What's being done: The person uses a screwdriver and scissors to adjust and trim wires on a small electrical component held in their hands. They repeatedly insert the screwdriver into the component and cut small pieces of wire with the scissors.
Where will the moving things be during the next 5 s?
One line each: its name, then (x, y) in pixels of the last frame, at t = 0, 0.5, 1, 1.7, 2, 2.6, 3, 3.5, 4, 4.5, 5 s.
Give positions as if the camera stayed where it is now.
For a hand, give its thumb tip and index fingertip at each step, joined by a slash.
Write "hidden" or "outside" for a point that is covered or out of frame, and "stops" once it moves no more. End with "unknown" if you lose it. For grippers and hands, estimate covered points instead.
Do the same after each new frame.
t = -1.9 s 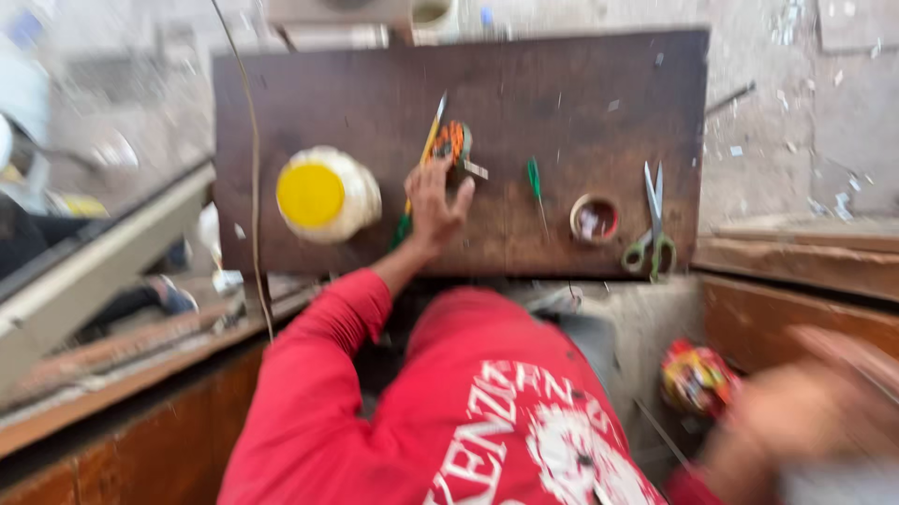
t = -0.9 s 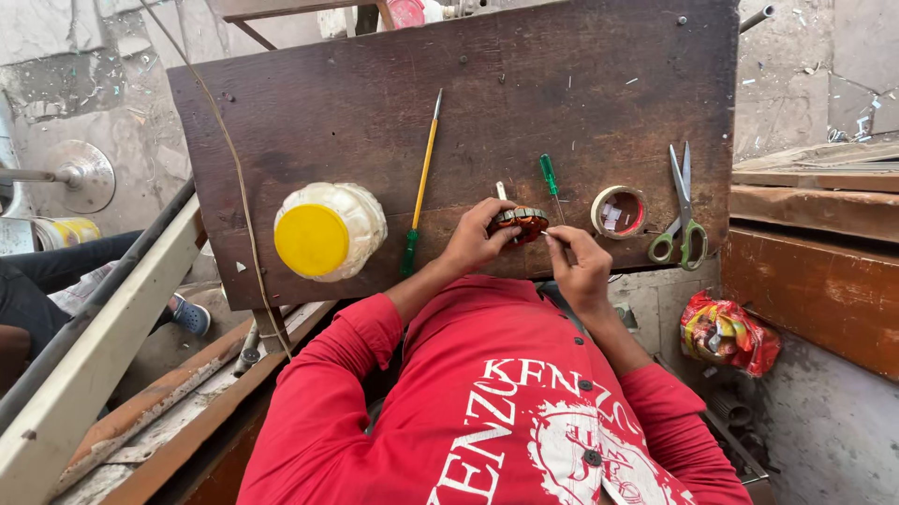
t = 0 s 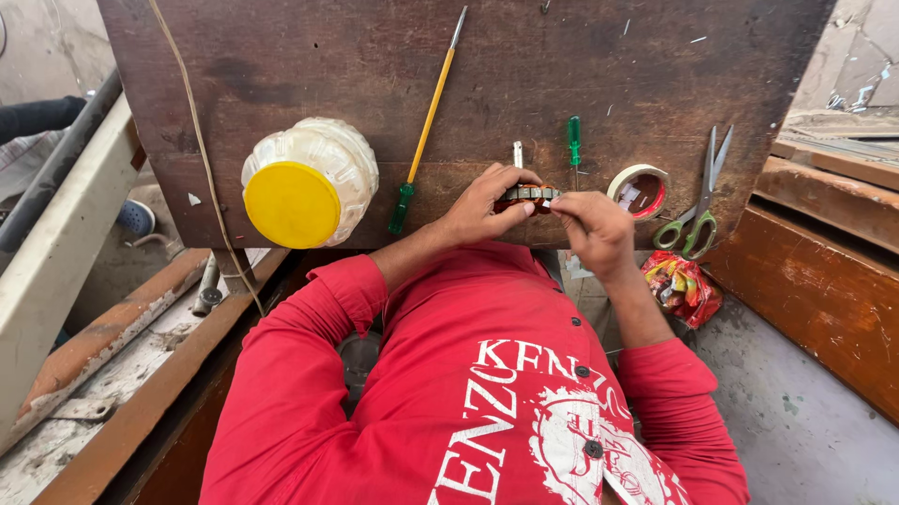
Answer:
small motor stator with copper windings and shaft: (528, 198) (527, 197) (527, 197) (543, 224) (539, 223) (548, 221) (559, 222) (544, 221) (534, 219) (537, 228) (542, 225)
small green-handled screwdriver: (575, 154) (575, 154) (575, 154) (575, 154) (575, 154) (575, 154) (575, 154) (614, 160) (555, 200) (546, 217) (550, 218)
left hand: (526, 209)/(535, 185) (533, 207)/(537, 187) (535, 206)/(538, 189) (526, 244)/(537, 217) (525, 245)/(527, 217) (530, 241)/(535, 215) (529, 241)/(544, 217) (530, 239)/(538, 213) (525, 231)/(536, 206) (526, 253)/(535, 223) (522, 244)/(536, 219)
right hand: (556, 208)/(555, 201) (550, 213)/(544, 202) (549, 213)/(543, 202) (540, 240)/(550, 209) (537, 242)/(548, 217) (544, 238)/(555, 214) (581, 197)/(589, 182) (587, 190)/(582, 186) (538, 226)/(551, 200) (534, 241)/(548, 212) (535, 238)/(549, 214)

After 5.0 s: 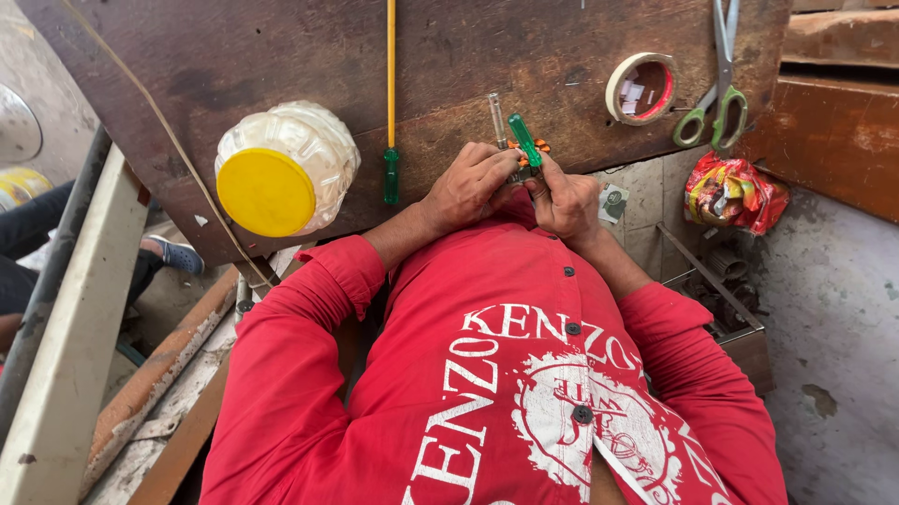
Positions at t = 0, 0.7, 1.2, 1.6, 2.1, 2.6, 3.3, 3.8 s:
small motor stator with copper windings and shaft: (520, 161) (515, 160) (515, 161) (510, 162) (499, 123) (507, 125) (502, 123) (508, 113)
small green-handled screwdriver: (531, 151) (624, 147) (616, 155) (581, 157) (641, 78) (591, 79) (602, 121) (725, 74)
left hand: (514, 188)/(519, 156) (508, 192)/(509, 147) (508, 191)/(509, 146) (508, 188)/(510, 148) (502, 133)/(492, 98) (513, 135)/(508, 104) (515, 132)/(508, 92) (511, 127)/(513, 91)
right hand: (526, 178)/(535, 148) (559, 160)/(575, 149) (555, 163)/(573, 151) (536, 158)/(547, 153) (570, 98)/(585, 88) (533, 106)/(550, 86) (538, 119)/(556, 109) (632, 96)/(650, 85)

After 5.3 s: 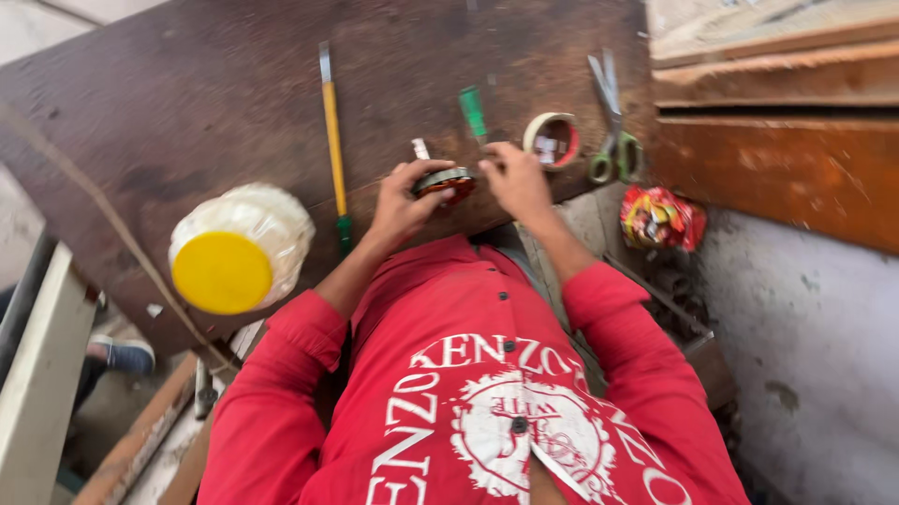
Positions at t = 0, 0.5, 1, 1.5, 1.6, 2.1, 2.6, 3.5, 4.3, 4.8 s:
small motor stator with copper windings and shaft: (444, 185) (440, 183) (443, 186) (439, 187) (440, 188) (440, 188) (440, 187) (440, 185) (455, 208) (452, 214)
small green-handled screwdriver: (476, 122) (457, 125) stops
small white insulation paper piece: hidden hidden (519, 157) (452, 189) (453, 188) (450, 187) (445, 187) (445, 185) hidden hidden
left hand: (450, 195)/(450, 165) (444, 192)/(443, 163) (449, 194)/(446, 165) (450, 197)/(447, 168) (450, 198)/(448, 170) (451, 198)/(446, 174) (447, 191)/(446, 175) (448, 190)/(448, 172) (458, 232)/(454, 204) (459, 238)/(447, 212)
right hand: (480, 159)/(486, 144) (548, 149)/(550, 137) (526, 162)/(525, 150) (461, 191)/(455, 183) (463, 191)/(457, 184) (460, 192)/(456, 181) (456, 193)/(447, 185) (457, 189)/(450, 181) (468, 216)/(468, 191) (465, 228)/(465, 204)

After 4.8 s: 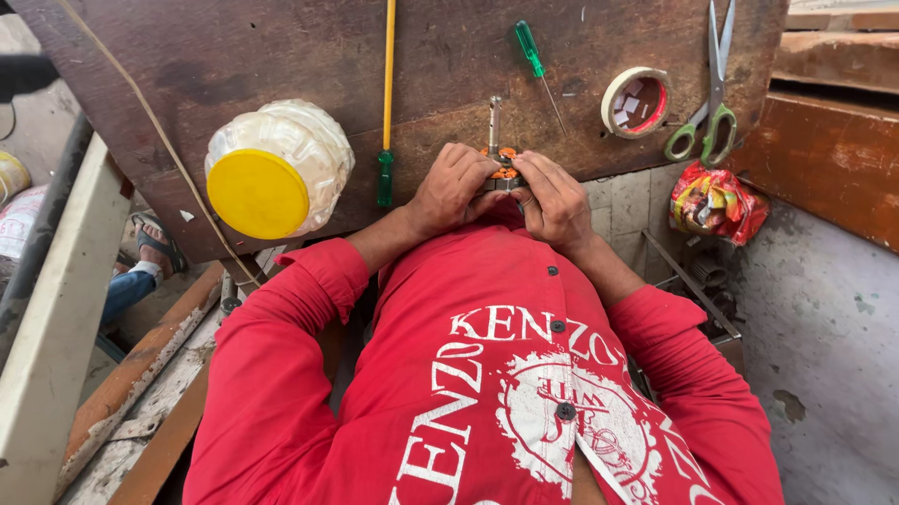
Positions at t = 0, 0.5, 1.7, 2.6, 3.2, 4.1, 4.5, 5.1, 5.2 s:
small motor stator with copper windings and shaft: (503, 170) (505, 175) (479, 190) (465, 190) (456, 187) (469, 163) (469, 157) stops
small green-handled screwdriver: (535, 63) (535, 63) (618, 161) (580, 187) (560, 153) (551, 100) (495, 105) (669, 57) (653, 77)
left hand: (505, 198)/(498, 166) (513, 191)/(512, 163) (491, 201)/(493, 179) (486, 202)/(483, 178) (479, 193)/(483, 172) (499, 165)/(488, 139) (491, 150)/(491, 126) (483, 155)/(476, 121) (488, 155)/(485, 121)
right hand: (514, 187)/(519, 161) (533, 180)/(528, 152) (545, 176)/(568, 164) (521, 184)/(538, 176) (505, 166)/(516, 160) (528, 146)/(528, 127) (502, 139)/(507, 117) (605, 92)/(604, 77) (583, 97)/(589, 84)

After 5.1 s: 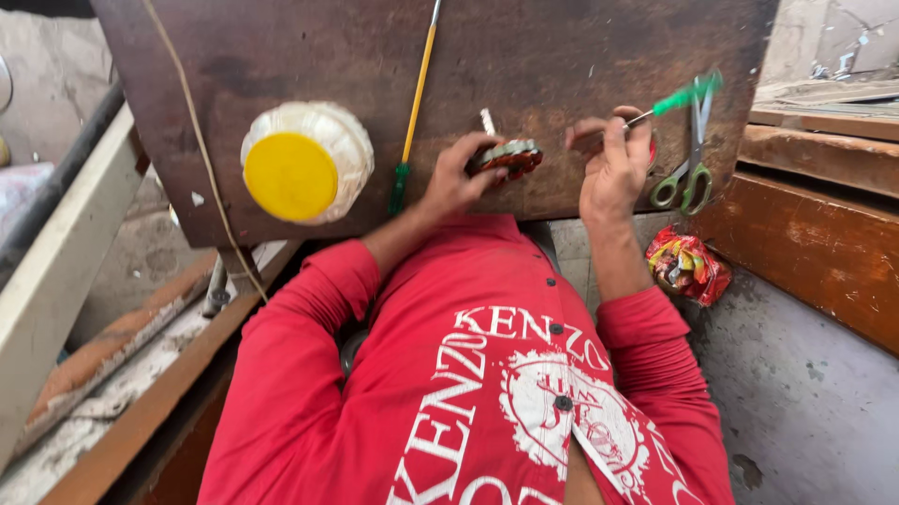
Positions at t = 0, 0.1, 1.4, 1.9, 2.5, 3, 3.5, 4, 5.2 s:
small green-handled screwdriver: (671, 102) (657, 118) (614, 128) (565, 185) (559, 101) stops
scissors with olive-green handles: (697, 154) (697, 154) (697, 154) (697, 154) (697, 154) (697, 154) (697, 154) (699, 149) (539, 150)
small white insulation paper piece: hidden hidden hidden hidden hidden hidden (569, 169) (523, 123) (531, 125)
left hand: (505, 171)/(502, 140) (508, 172)/(509, 142) (507, 173)/(518, 142) (510, 168)/(517, 141) (502, 169)/(513, 139) (504, 170)/(514, 140) (567, 178)/(562, 165) (526, 124)/(534, 113) (520, 126)/(527, 113)
right hand: (616, 127)/(616, 116) (597, 129)/(602, 120) (553, 143)/(563, 138) (526, 165)/(537, 163) (595, 144)/(600, 133) (624, 155)/(625, 141) (585, 170)/(584, 162) (671, 199)/(715, 163) (503, 215)/(541, 135)

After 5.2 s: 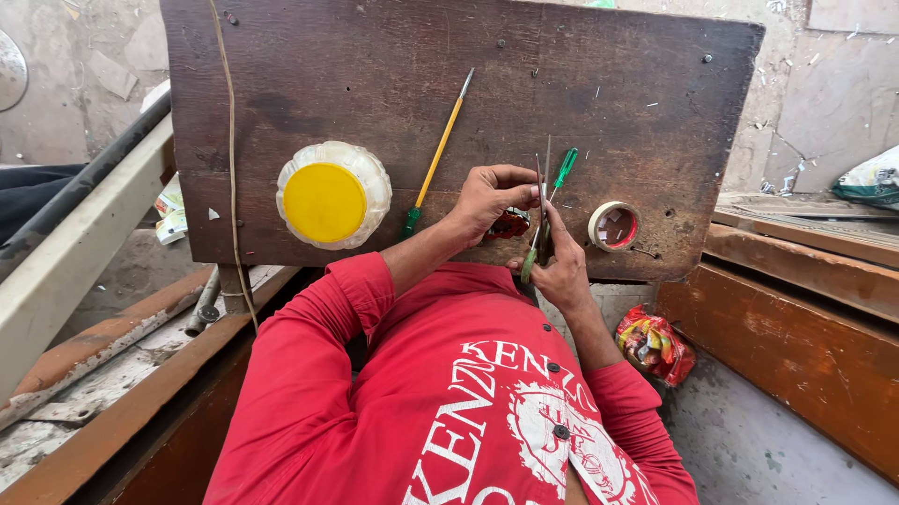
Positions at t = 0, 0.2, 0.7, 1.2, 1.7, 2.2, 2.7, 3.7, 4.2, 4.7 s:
scissors with olive-green handles: (542, 213) (544, 213) (547, 194) (549, 180) stops
small white insulation paper piece: (542, 189) (543, 189) (551, 201) (558, 212) (562, 199) (555, 190) (560, 202) (572, 206) (553, 221) (523, 214)
left hand: (533, 189)/(540, 180) (534, 189)/(541, 180) (542, 210)/(544, 196) (557, 226)/(556, 203) (563, 202)/(560, 195) (555, 197)/(557, 189) (553, 211)/(557, 203) (569, 214)/(574, 200) (514, 219)/(519, 193) (517, 223)/(520, 196)
right hand: (507, 263)/(549, 200) (507, 265)/(549, 201) (543, 244)/(546, 215) (567, 208)/(562, 205) (566, 199)/(562, 196) (564, 193)/(561, 188) (568, 203)/(566, 198) (568, 218)/(569, 204) (560, 223)/(564, 215) (530, 220)/(530, 215)

